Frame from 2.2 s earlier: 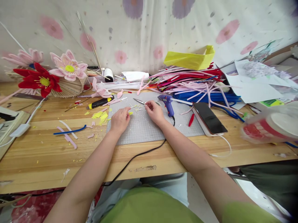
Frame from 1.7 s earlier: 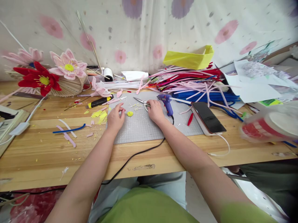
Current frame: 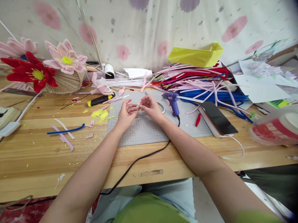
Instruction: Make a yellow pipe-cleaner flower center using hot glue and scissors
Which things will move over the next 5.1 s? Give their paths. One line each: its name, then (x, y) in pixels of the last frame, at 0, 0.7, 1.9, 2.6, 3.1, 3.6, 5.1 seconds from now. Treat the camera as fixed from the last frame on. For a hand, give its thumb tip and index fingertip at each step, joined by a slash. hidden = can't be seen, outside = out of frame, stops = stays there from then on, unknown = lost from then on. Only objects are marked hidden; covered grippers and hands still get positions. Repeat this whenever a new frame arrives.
small bunch of white flower stamens: (138, 108) (138, 110) (142, 105) (132, 108) (133, 108) (141, 105) (135, 112)
left hand: (137, 112)/(132, 100) (137, 113)/(135, 102) (120, 102)/(115, 100) (131, 107)/(124, 102) (134, 109)/(128, 102) (129, 106)/(122, 102) (135, 114)/(131, 109)
right hand: (138, 106)/(142, 101) (139, 108)/(140, 104) (144, 100)/(144, 95) (132, 106)/(133, 101) (133, 107)/(134, 102) (145, 102)/(142, 97) (138, 113)/(131, 111)

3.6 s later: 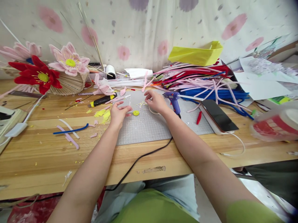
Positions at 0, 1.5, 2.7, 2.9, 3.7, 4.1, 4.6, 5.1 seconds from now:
small bunch of white flower stamens: (142, 105) (137, 111) hidden hidden (135, 110) (135, 110) (141, 106) (141, 106)
left hand: (131, 106)/(124, 102) (137, 113)/(133, 108) (127, 106)/(119, 102) (129, 106)/(121, 103) (135, 111)/(128, 106) (137, 112)/(130, 107) (134, 112)/(126, 107) (129, 109)/(120, 104)
right hand: (147, 101)/(144, 97) (140, 112)/(133, 110) (136, 103)/(133, 99) (134, 102)/(133, 96) (137, 111)/(133, 102) (136, 112)/(133, 103) (146, 103)/(142, 95) (149, 107)/(140, 102)

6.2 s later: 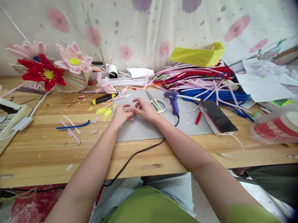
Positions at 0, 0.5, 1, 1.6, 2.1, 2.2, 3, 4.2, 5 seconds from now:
left hand: (136, 112)/(131, 106) (132, 106)/(131, 106) (135, 105)/(136, 107) (134, 105)/(134, 108) (132, 104)/(133, 109) (131, 104)/(132, 109) (130, 105)/(131, 108) (136, 107)/(136, 110) (135, 107)/(135, 109)
right hand: (132, 108)/(132, 103) (135, 103)/(138, 99) (134, 103)/(137, 99) (133, 104)/(136, 100) (132, 104)/(136, 99) (133, 103)/(137, 99) (133, 103)/(136, 100) (141, 107)/(139, 102) (139, 111)/(137, 104)

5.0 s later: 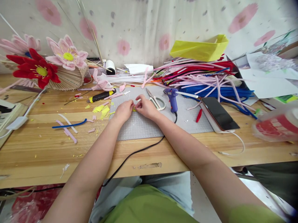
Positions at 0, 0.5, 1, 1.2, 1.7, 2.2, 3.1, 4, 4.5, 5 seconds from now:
left hand: (133, 105)/(133, 107) (129, 104)/(131, 103) (130, 107)/(133, 99) (131, 106)/(133, 98) (131, 107)/(133, 99) (130, 103)/(132, 100) (134, 111)/(136, 100) (130, 110)/(131, 101) stops

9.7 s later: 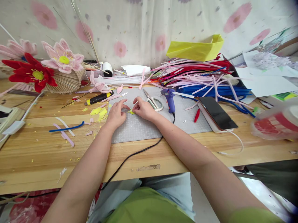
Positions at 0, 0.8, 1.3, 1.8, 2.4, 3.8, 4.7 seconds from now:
left hand: (122, 113)/(128, 100) (122, 114)/(129, 101) (124, 114)/(130, 102) (126, 114)/(133, 103) (125, 116)/(129, 98) (124, 119)/(127, 98) (123, 118)/(123, 96)
right hand: (135, 111)/(133, 105) (135, 111)/(133, 105) (134, 111)/(133, 105) (137, 110)/(132, 105) (141, 111)/(133, 108) (142, 115)/(134, 111) (143, 114)/(135, 109)

